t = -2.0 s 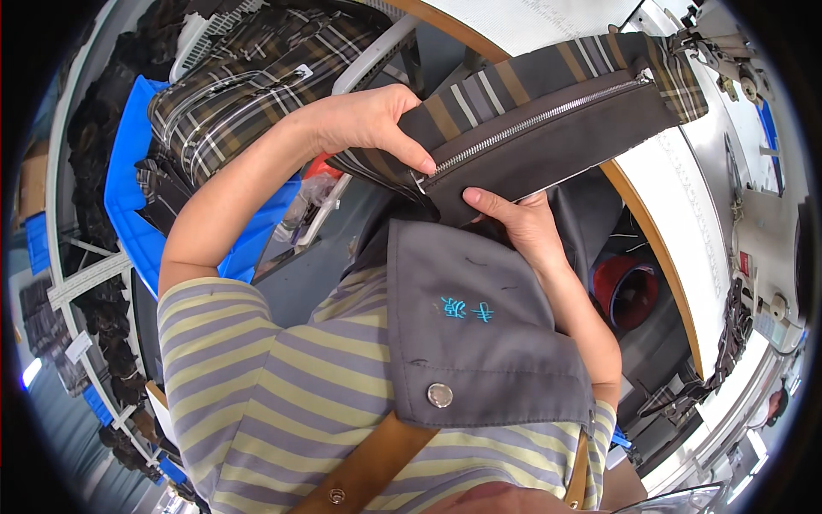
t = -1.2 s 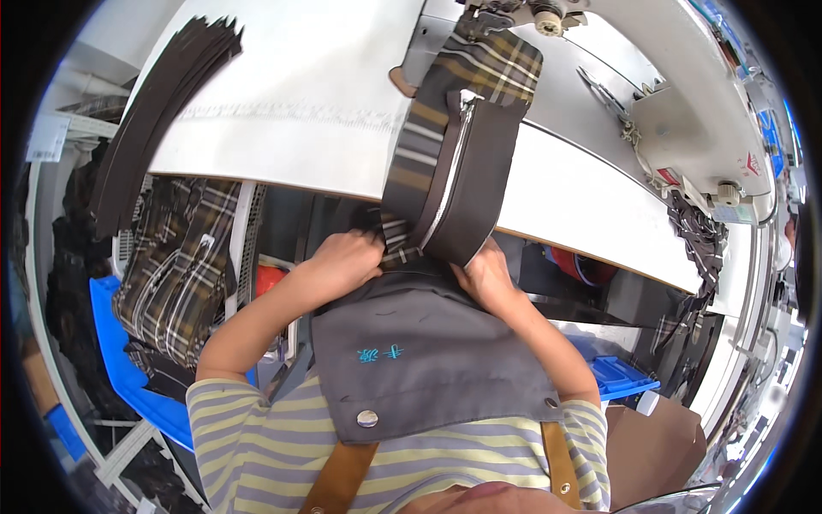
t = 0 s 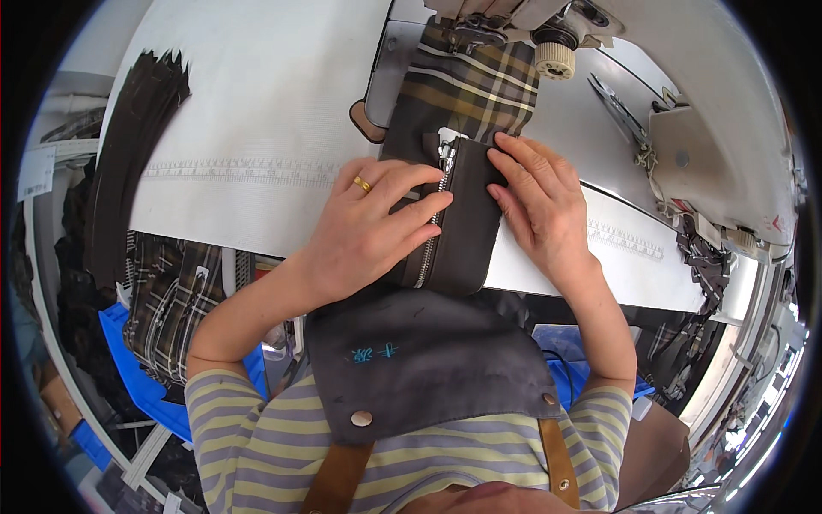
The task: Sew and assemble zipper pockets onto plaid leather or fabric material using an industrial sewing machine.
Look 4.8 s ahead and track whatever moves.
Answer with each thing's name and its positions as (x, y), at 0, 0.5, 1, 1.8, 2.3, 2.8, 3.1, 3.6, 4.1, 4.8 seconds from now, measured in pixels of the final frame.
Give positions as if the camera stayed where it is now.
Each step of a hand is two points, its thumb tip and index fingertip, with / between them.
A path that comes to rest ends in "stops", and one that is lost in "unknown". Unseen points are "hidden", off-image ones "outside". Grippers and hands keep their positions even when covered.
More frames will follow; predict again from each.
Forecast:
plaid panel with zipper pocket: (460, 173) (453, 175) (452, 184) (422, 171) (430, 168) (440, 152) (445, 154) (434, 166) stops
left hand: (427, 232)/(445, 197) (420, 205)/(431, 166) (434, 186)/(445, 136) (419, 122)/(462, 109) (416, 81)/(439, 51) (439, 240)/(453, 205) (432, 250)/(455, 211) (421, 115)/(436, 83) (430, 97)/(444, 65) (431, 95)/(440, 83)
right hand: (498, 189)/(498, 156) (491, 179)/(496, 145) (483, 164)/(495, 154) (466, 220)/(452, 208) (474, 172)/(468, 152) (486, 145)/(466, 118) (497, 122)/(466, 93) (470, 145)/(462, 130) (484, 123)/(474, 108) (481, 122)/(470, 107)

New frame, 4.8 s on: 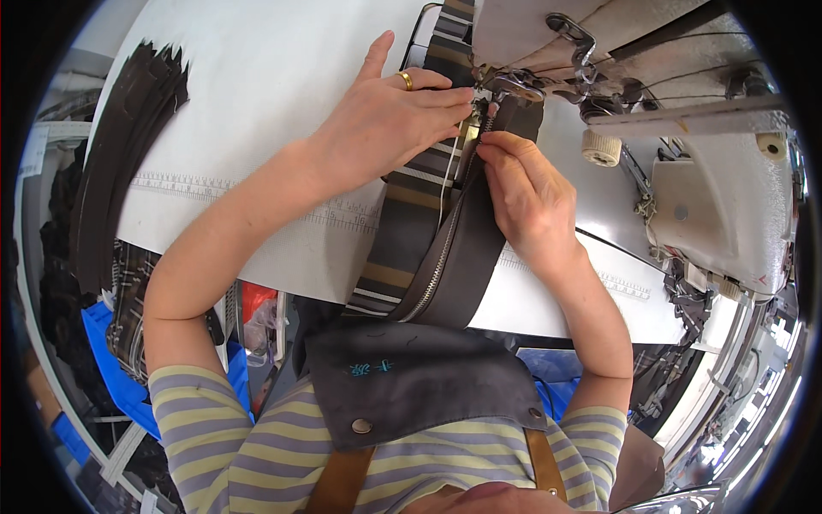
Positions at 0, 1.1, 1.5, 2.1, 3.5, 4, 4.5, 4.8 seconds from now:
dark brown fabric strip: hidden hidden hidden hidden (129, 139) (120, 142) (229, 237) (248, 272)
left hand: (445, 129)/(455, 116) (405, 236)/(417, 220) (433, 144)/(453, 128) (448, 132)/(463, 115) (117, 124)/(112, 128) (120, 142)/(114, 133) (253, 253)/(255, 241) (238, 292)/(289, 255)
right hand: (494, 163)/(485, 149) (467, 172)/(467, 138) (464, 174)/(464, 140) (468, 176)/(470, 142) (469, 163)/(471, 134) unknown

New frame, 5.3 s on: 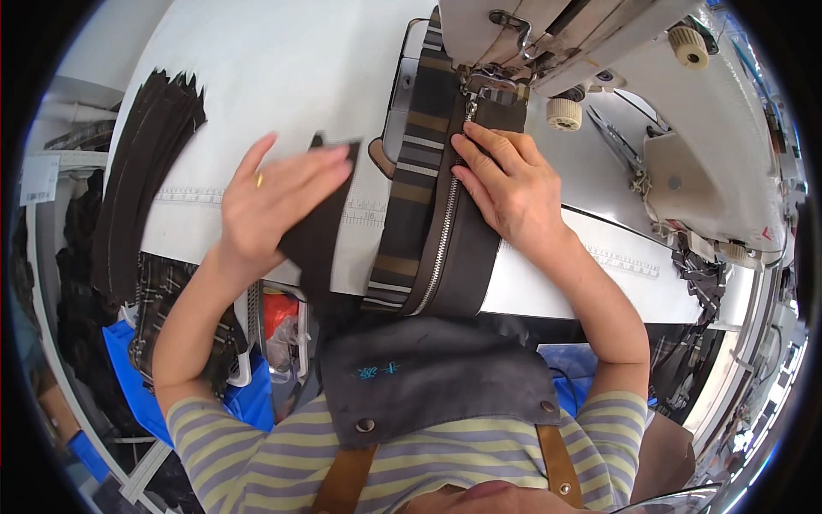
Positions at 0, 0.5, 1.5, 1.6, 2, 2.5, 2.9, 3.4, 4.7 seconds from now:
plaid panel with zipper pocket: (446, 206) (457, 211) (458, 214) (458, 214) (459, 213) (458, 212) (460, 213) (464, 211) (463, 206)
dark brown fabric strip: (315, 231) (411, 202) (395, 194) (395, 194) (407, 200) stops
left hand: (318, 208)/(346, 177) (419, 155)/(455, 125) (395, 129)/(448, 111) (395, 129)/(449, 111) (399, 136)/(451, 123) (417, 136)/(451, 118) (407, 137)/(455, 120) (398, 147)/(464, 129) (385, 142)/(463, 124)

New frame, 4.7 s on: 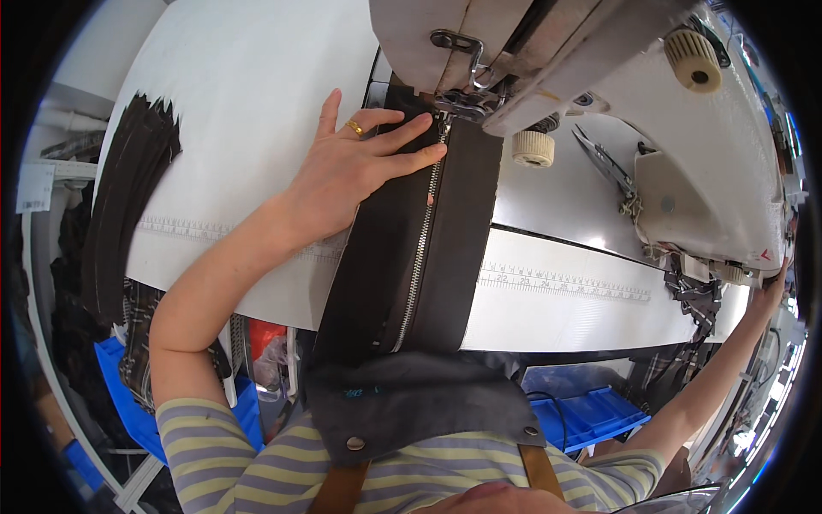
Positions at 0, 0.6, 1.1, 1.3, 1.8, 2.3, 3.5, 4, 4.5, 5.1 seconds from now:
left hand: (358, 171)/(437, 150) (355, 170)/(438, 148) (349, 170)/(435, 147) (356, 170)/(436, 149) (396, 182)/(436, 147) (388, 174)/(437, 148) (371, 170)/(434, 154) (395, 160)/(439, 137) (375, 149)/(428, 144) (378, 151)/(428, 139)
right hand: (783, 259)/(776, 249) (781, 268)/(776, 255) (484, 147)/(472, 121) (462, 123)/(446, 109) (479, 136)/(480, 131) (450, 136)/(455, 125) (462, 135)/(464, 120) (472, 123)/(469, 110) (486, 165)/(456, 133) (479, 172)/(457, 140)

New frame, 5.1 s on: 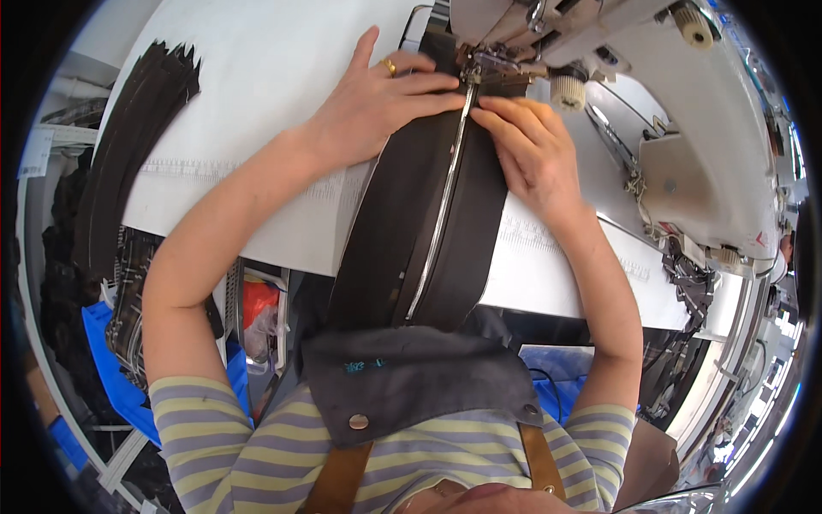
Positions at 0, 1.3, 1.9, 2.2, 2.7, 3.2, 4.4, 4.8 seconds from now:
plaid panel with zipper pocket: (457, 206) (454, 214) (461, 198) (461, 198) (460, 197) (460, 193) (465, 189) (466, 184)
dark brown fabric strip: (401, 199) (401, 202) (412, 186) (413, 185) (408, 195) (409, 190) (416, 184) (417, 179)
left hand: (401, 107)/(451, 100) (370, 286)/(400, 268) (395, 289)/(407, 269) (381, 283)/(403, 272) (430, 148)/(443, 122) (433, 143)/(452, 105) (425, 144)/(451, 110) (425, 144)/(450, 108)
right hand: (497, 135)/(481, 102) (436, 303)/(423, 273) (435, 307)/(425, 278) (435, 308)/(424, 279) (440, 311)/(419, 280) (438, 314)/(419, 281) (442, 303)/(430, 265) (438, 311)/(426, 277)

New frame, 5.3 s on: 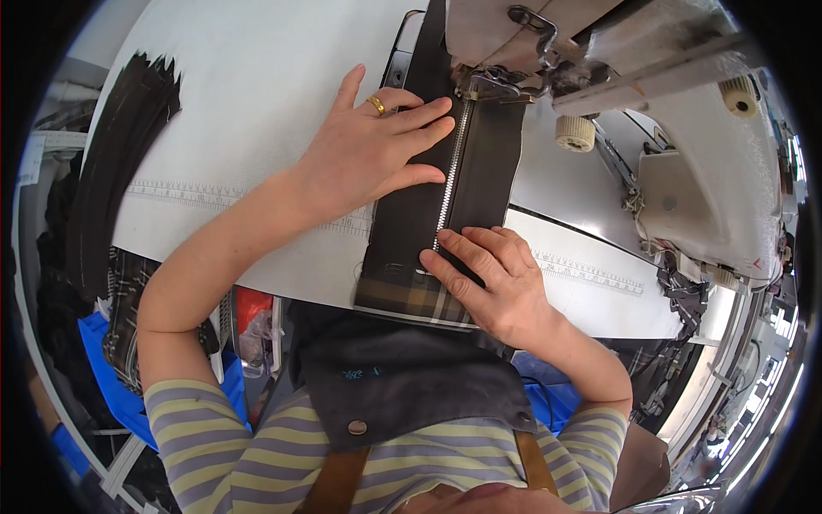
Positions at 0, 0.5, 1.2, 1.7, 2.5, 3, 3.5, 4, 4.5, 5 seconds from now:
plaid panel with zipper pocket: (462, 186) (456, 169) (439, 178) (438, 179) (405, 175) (428, 164) (414, 164) (409, 169) (433, 167) (436, 171)
dark brown fabric strip: (414, 161) (428, 93) (435, 51) (434, 38) (441, 37) (441, 35) (437, 34) (439, 33) (433, 43) (429, 45)
left hand: (426, 165)/(441, 129) (425, 160)/(449, 121) (422, 128)/(440, 103) (434, 107)/(444, 92) (443, 90)/(445, 86) (448, 98)/(451, 92) (448, 95)/(449, 91) (445, 98)/(446, 94) (440, 106)/(446, 101) (432, 108)/(448, 104)
right hand: (459, 284)/(433, 251) (469, 230)/(447, 196) (495, 147)/(479, 118) (490, 118)/(480, 111) (441, 193)/(442, 161) (462, 202)/(457, 183) (417, 208)/(430, 131) unknown

